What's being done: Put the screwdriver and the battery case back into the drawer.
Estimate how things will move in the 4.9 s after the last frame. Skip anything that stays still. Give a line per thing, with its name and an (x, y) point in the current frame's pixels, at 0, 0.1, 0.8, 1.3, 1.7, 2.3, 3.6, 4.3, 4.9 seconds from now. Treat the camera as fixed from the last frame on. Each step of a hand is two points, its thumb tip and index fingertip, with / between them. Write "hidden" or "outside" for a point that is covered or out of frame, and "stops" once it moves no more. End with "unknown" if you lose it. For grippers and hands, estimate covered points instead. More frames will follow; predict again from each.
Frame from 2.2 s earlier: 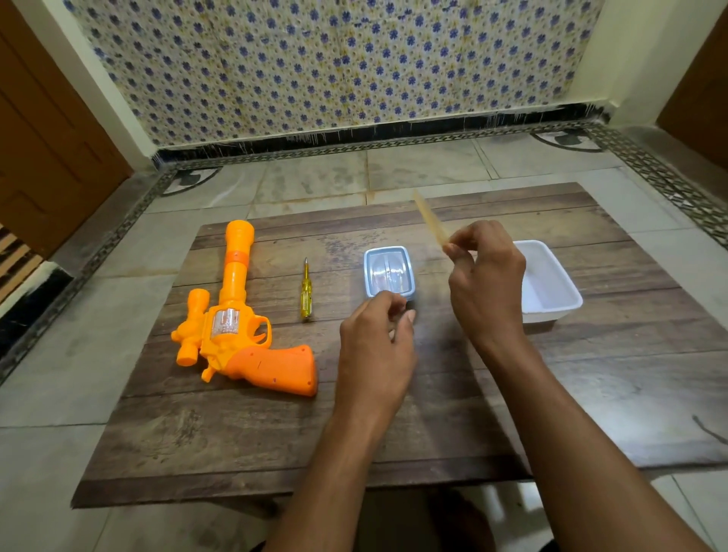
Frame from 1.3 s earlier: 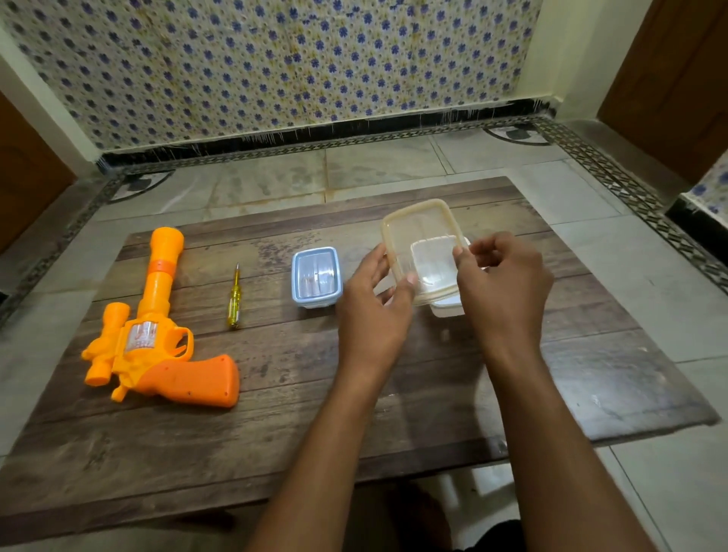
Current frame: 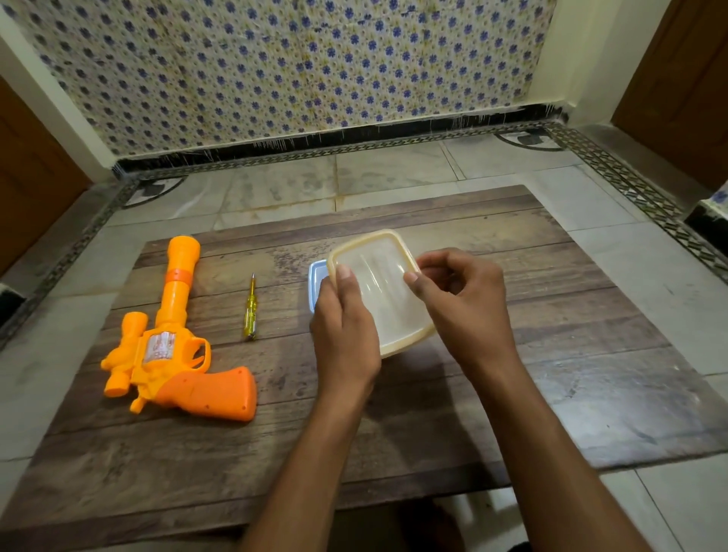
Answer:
translucent cream lid: (381, 291) (375, 292) (381, 307) (378, 311) (369, 300) (320, 308) (264, 300) (233, 176) hidden
white plastic container: (381, 296) (374, 297) (378, 311) (375, 318) (365, 307) (311, 315) (255, 306) (222, 163) hidden
yellow screwdriver: (250, 310) (250, 310) (250, 310) (271, 291) (291, 272) hidden (204, 272) (173, 128) hidden
blue battery case: (317, 282) (317, 282) (317, 282) (317, 282) (317, 282) hidden (346, 280) (333, 165) hidden
left hand: (338, 268)/(365, 275) (328, 264)/(364, 281) (338, 269)/(361, 309) (250, 302)/(238, 292) (283, 291)/(306, 286) (292, 274)/(311, 289) (212, 272)/(232, 309) (177, 133)/(190, 165) unknown
right hand: (413, 271)/(416, 261) (407, 267)/(408, 264) (416, 241)/(408, 305) (407, 257)/(398, 303) (399, 256)/(388, 295) (342, 261)/(332, 302) (359, 272)/(364, 287) (349, 139)/(345, 138) unknown

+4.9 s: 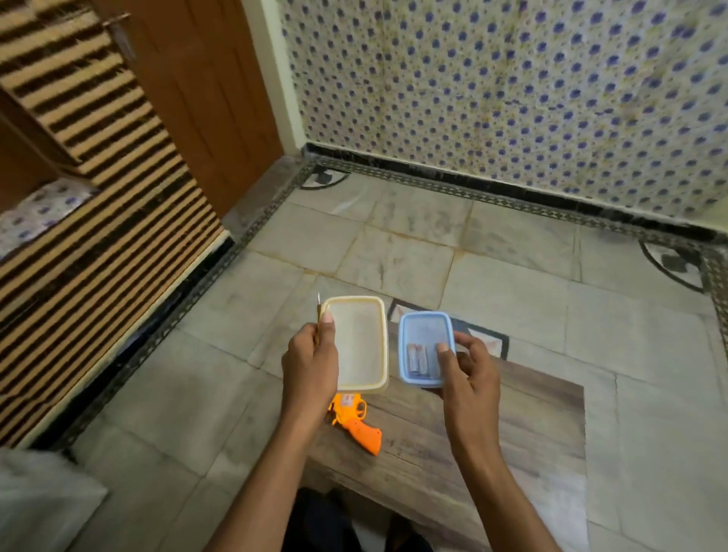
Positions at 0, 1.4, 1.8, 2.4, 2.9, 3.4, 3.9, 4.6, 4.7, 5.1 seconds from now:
translucent cream lid: (355, 343) outside outside outside outside stops
white plastic container: (355, 345) outside outside outside outside stops
yellow screwdriver: (318, 308) hidden hidden outside outside outside outside stops
blue battery case: (427, 348) outside outside outside outside stops
left hand: (323, 312)/(332, 348) outside outside outside outside outside outside outside outside outside
right hand: (444, 343)/(444, 335) outside outside outside outside outside outside outside outside outside

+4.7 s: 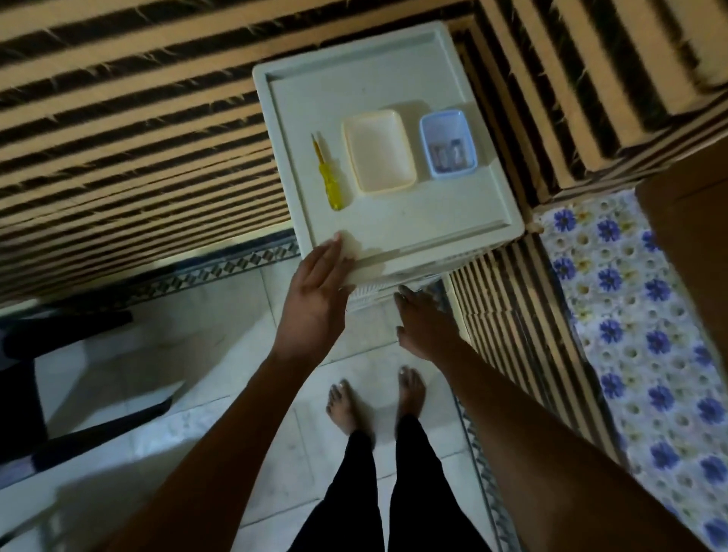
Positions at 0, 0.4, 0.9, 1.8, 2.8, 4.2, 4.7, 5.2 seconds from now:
translucent cream lid: (380, 151) (380, 151) (380, 151) (380, 151) (407, 206) hidden hidden hidden
white plastic container: (380, 155) (380, 155) (380, 155) (380, 155) (407, 209) hidden hidden hidden
blue battery case: (448, 143) (448, 143) (448, 143) (448, 143) (477, 202) hidden hidden hidden
ribbed drawer door with orange handle: (392, 288) (411, 279) (437, 318) (412, 282) stops
left hand: (348, 283)/(348, 257) (347, 282)/(346, 255) (352, 298)/(353, 262) (341, 277)/(345, 257) (389, 230)/(374, 223) unknown
right hand: (398, 329)/(399, 293) (399, 335)/(394, 296) (446, 396)/(437, 378) (409, 281)/(426, 279) (506, 219)/(491, 217) unknown

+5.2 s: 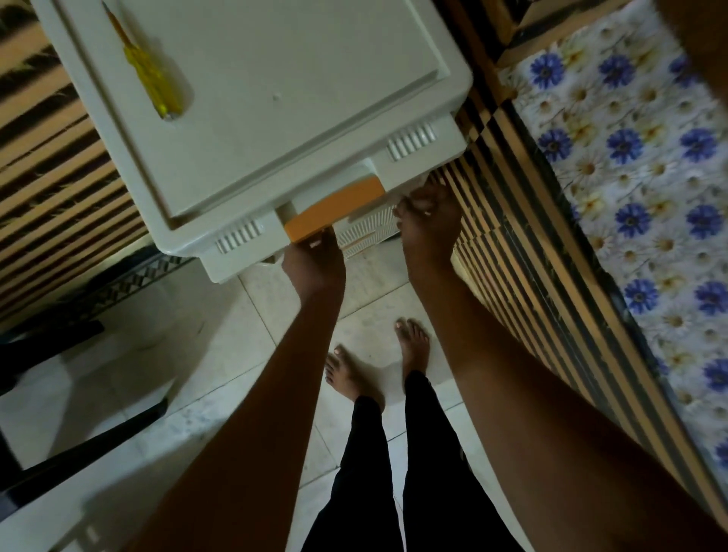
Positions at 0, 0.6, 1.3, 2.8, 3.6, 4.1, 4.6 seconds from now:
yellow screwdriver: (147, 68) (147, 68) (276, 237) hidden hidden hidden hidden
ribbed drawer door with orange handle: (333, 203) (333, 203) (331, 211) (333, 209) (387, 264) (363, 212) (364, 210)
left hand: (341, 309)/(322, 301) (209, 153)/(209, 149) (278, 276)/(277, 273) (304, 285)/(302, 278) (265, 222)/(233, 148) (239, 227)/(226, 156) (226, 218)/(228, 157)
right hand: (395, 208)/(409, 196) (356, 136)/(361, 124) (367, 170)/(363, 116) (358, 211)/(348, 193) (422, 365)/(419, 341) (367, 268)/(358, 227) (314, 204)/(398, 182)

